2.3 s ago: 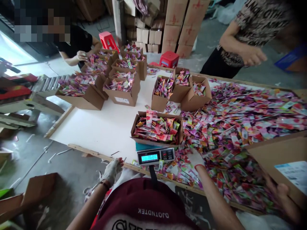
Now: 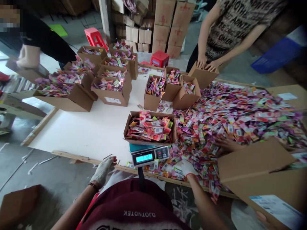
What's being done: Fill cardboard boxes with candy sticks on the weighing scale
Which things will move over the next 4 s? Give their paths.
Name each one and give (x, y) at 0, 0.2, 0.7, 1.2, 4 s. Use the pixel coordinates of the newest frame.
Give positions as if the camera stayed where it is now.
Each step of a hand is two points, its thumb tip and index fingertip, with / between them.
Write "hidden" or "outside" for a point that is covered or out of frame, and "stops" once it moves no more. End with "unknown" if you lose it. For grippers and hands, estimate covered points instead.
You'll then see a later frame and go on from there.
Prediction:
cardboard box of candy sticks: (151, 128) (151, 128) (149, 128) (149, 129) (102, 103)
handful of candy sticks: hidden hidden (167, 124) (171, 113) hidden
left hand: (114, 157)/(116, 157) (113, 139)/(117, 140) (132, 124)/(127, 116) (133, 127)/(133, 120) (107, 129)/(111, 128)
right hand: (182, 165)/(180, 164) (187, 158)/(184, 156) (167, 128)/(165, 126) (174, 110)/(172, 112) (174, 108)/(173, 104)

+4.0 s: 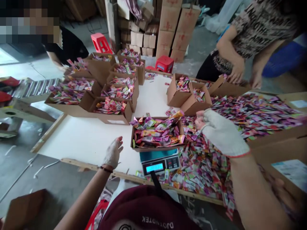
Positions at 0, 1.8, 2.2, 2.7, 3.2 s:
left hand: (119, 140)/(122, 139) (119, 158)/(124, 157) (123, 160)/(126, 159) (115, 168)/(118, 166) (122, 164)/(125, 163)
right hand: (193, 123)/(191, 118) (234, 154)/(233, 148) (167, 140)/(164, 134) (208, 129)/(203, 128) (181, 116)/(184, 113)

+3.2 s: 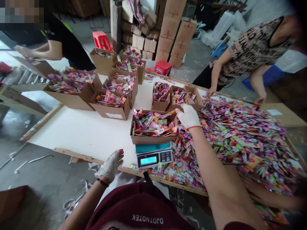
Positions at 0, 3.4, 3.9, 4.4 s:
cardboard box of candy sticks: (161, 96) (159, 108) (159, 125) (108, 115)
left hand: (120, 151)/(122, 151) (142, 100)/(141, 103) unknown
right hand: (176, 110)/(179, 108) (163, 113)/(165, 114) (181, 112)/(178, 113) (175, 115)/(175, 114)

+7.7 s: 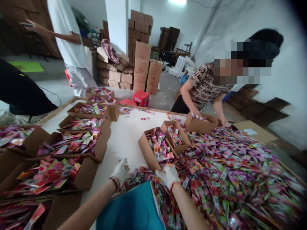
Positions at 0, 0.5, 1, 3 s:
cardboard box of candy sticks: (157, 148) (164, 171) (139, 211) (128, 193)
left hand: (127, 157)/(129, 160) (139, 153)/(140, 155) outside unknown
right hand: (160, 162)/(163, 166) (191, 187)/(188, 177) outside/(177, 209) outside

